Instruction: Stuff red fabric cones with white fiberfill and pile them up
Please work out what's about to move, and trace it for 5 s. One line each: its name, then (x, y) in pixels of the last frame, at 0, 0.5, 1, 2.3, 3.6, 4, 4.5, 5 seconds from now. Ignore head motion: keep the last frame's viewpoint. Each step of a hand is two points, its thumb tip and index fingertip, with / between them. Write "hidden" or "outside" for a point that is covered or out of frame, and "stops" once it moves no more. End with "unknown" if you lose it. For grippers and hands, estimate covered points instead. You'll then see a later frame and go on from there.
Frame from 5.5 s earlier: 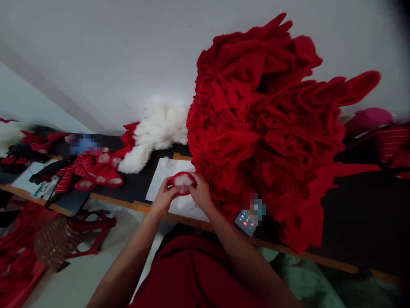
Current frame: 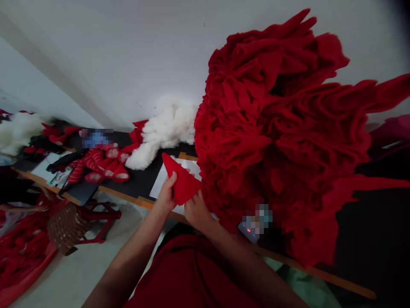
red fabric cone: (181, 181) (176, 180) (176, 179) (144, 180) (171, 178) (173, 182) (174, 179) (169, 178)
small white fiberfill tuft: (174, 159) (174, 159) (174, 159) (169, 157) (177, 182) (177, 184) hidden hidden
left hand: (176, 171)/(180, 167) (172, 171)/(177, 168) (172, 171)/(177, 169) (138, 171)/(142, 170) (166, 168)/(172, 168) (167, 171)/(175, 171) (169, 172)/(175, 173) (174, 179)/(174, 177)
right hand: (183, 198)/(178, 183) (184, 199)/(176, 182) (183, 199)/(174, 182) (176, 169)/(167, 163) (182, 187)/(178, 178) (180, 184)/(178, 178) (180, 183)/(172, 183) (179, 184)/(172, 186)

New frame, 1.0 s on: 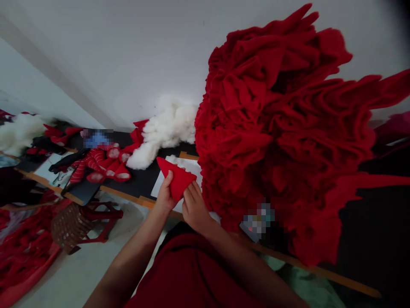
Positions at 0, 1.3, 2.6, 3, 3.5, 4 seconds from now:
red fabric cone: (177, 179) (145, 180) (172, 177) (174, 181) (175, 178) (170, 178)
small white fiberfill tuft: (172, 159) (170, 157) (177, 182) (177, 183) hidden hidden
left hand: (173, 171)/(178, 168) (139, 171)/(142, 169) (166, 168)/(173, 168) (167, 171)/(175, 170) (169, 172)/(176, 172) (175, 179)/(174, 176)
right hand: (184, 198)/(175, 181) (176, 169)/(168, 162) (183, 186)/(178, 177) (181, 183)/(179, 178) (181, 183)/(173, 182) (180, 184)/(172, 185)

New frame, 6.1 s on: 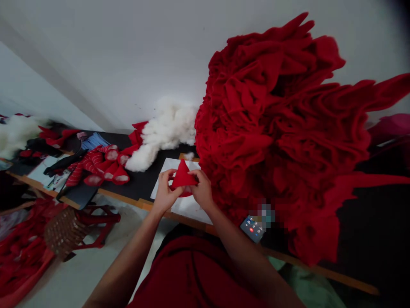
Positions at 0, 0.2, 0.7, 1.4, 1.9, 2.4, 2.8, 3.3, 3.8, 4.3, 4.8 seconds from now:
left hand: (179, 186)/(178, 172) (173, 180)/(177, 174) (180, 180)/(177, 179) (183, 183)/(180, 179) (178, 181)/(176, 180) (180, 184)/(181, 180) (180, 181)/(179, 179) (165, 177)/(168, 179) (172, 172)/(176, 169) (185, 180)/(175, 165) (183, 176)/(181, 164)
right hand: (192, 183)/(187, 175) (187, 183)/(184, 172) (190, 181)/(187, 172) (188, 183)/(185, 176) (190, 179)/(189, 175) (193, 182)/(191, 178) (195, 183)/(193, 178) (197, 178)/(199, 176) (188, 190)/(183, 178) (192, 192)/(185, 180) (193, 191)/(187, 180)

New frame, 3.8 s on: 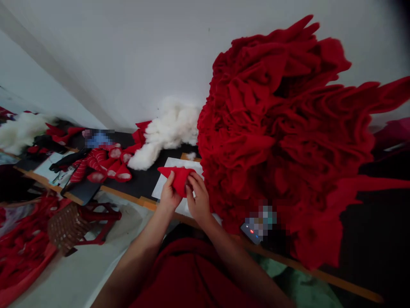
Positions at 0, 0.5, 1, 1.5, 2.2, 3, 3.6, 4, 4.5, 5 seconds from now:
red fabric cone: (178, 179) (184, 178) (187, 176) (186, 175) (186, 178) (183, 177) (163, 178) (146, 166) (176, 168) (177, 171)
small white fiberfill tuft: (191, 156) (191, 156) (191, 156) (191, 156) (191, 156) (191, 156) (191, 156) (191, 159) (191, 163) (211, 162)
left hand: (174, 171)/(179, 168) (187, 179)/(178, 164) (185, 174)/(183, 163) (187, 172)/(182, 162) (188, 178)/(184, 165) (183, 172)/(185, 167) (156, 168)/(160, 167) (138, 155)/(143, 154) (169, 156)/(178, 156) (172, 162)/(177, 161)
right hand: (190, 188)/(185, 177) (193, 190)/(187, 179) (195, 190)/(189, 178) (193, 190)/(187, 176) (189, 193)/(183, 180) (192, 193)/(184, 183) (190, 181)/(186, 171) (189, 159)/(186, 158) (187, 163)/(185, 162) (213, 163)/(210, 161)

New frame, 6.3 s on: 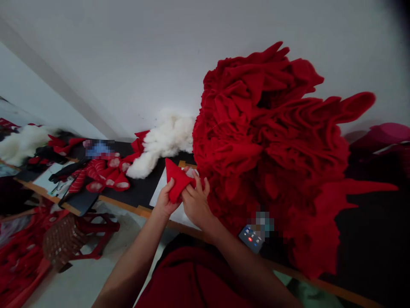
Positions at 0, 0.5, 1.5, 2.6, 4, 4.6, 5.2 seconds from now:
red fabric cone: (177, 181) (180, 183) (181, 183) (178, 184) (185, 186) stops
left hand: (176, 178)/(182, 170) (177, 182)/(183, 173) (179, 185)/(180, 173) (171, 172)/(182, 174) (180, 185)/(180, 182) (180, 191)/(180, 188) (179, 189)/(180, 184)
right hand: (184, 194)/(175, 184) (184, 197)/(179, 185) (185, 200)/(181, 187) (188, 194)/(190, 179) (194, 184)/(191, 176) (194, 190)/(190, 183) (192, 187)/(192, 181)

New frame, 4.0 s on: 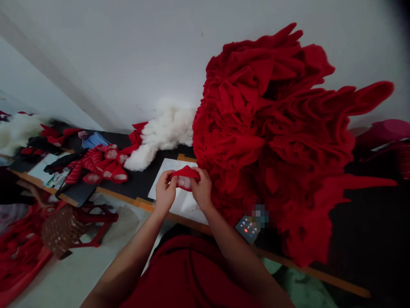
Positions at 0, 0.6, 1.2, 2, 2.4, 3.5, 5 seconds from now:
left hand: (179, 178)/(179, 174) (179, 184)/(179, 180) (178, 181)/(179, 176) (174, 181)/(177, 174) (175, 178)/(177, 173) (174, 175)/(173, 174) (163, 174)/(178, 176)
right hand: (193, 177)/(190, 169) (193, 183)/(189, 175) (191, 179)/(191, 174) (190, 180)/(192, 177) (187, 181)/(189, 175) (187, 184)/(191, 180) (189, 175)/(191, 175)

